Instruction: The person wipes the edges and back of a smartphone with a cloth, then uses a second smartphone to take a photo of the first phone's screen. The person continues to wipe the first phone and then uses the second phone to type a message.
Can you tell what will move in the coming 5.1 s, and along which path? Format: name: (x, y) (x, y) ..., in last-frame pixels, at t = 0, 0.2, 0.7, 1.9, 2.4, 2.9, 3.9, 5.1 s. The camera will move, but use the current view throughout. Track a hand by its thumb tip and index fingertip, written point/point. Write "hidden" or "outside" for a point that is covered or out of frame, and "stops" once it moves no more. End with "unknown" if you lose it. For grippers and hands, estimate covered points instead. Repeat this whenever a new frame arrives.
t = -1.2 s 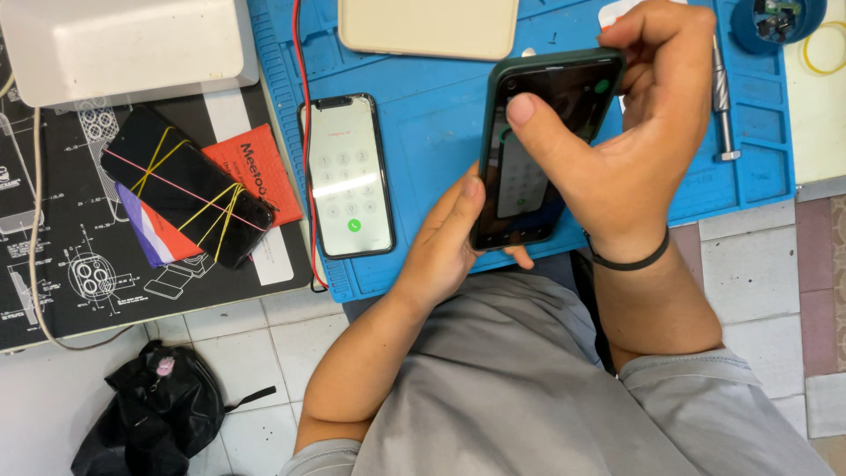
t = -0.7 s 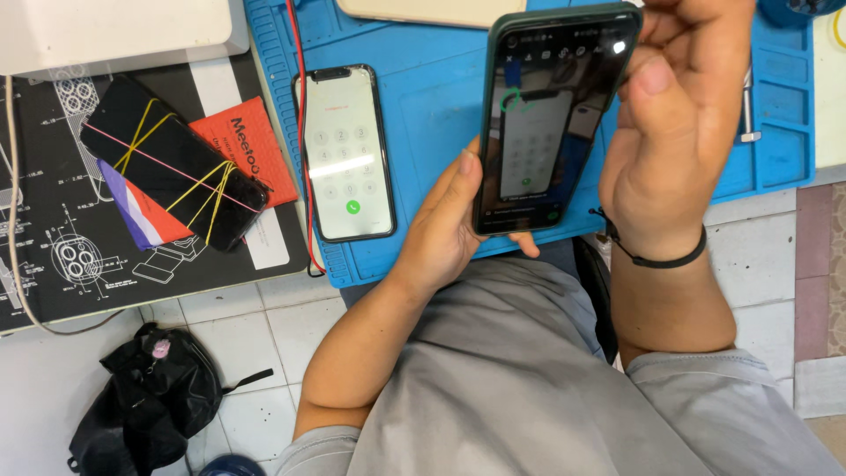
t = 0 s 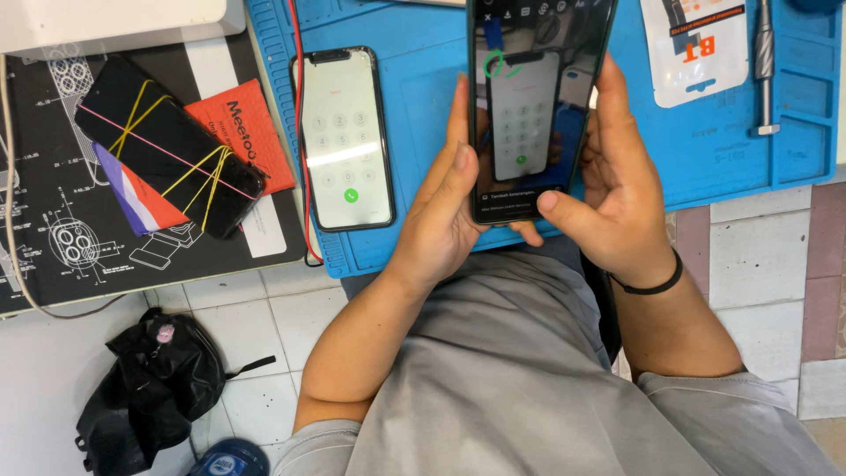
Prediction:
smartphone in dark green case: (535, 103) (538, 101) (545, 97) (549, 100) (552, 95) (552, 96) (561, 98) (561, 98)
left hand: (462, 145)/(463, 78) (480, 157)/(472, 76) (501, 196)/(479, 78) (518, 179)/(484, 75) (521, 190)/(484, 78) (518, 197)/(484, 78) (524, 195)/(489, 80) (520, 187)/(490, 81)
right hand: (534, 192)/(604, 53) (550, 185)/(596, 72) (542, 170)/(571, 103) (569, 175)/(578, 96) (553, 193)/(578, 93) (555, 196)/(576, 92) (537, 173)/(582, 106) (553, 187)/(584, 111)

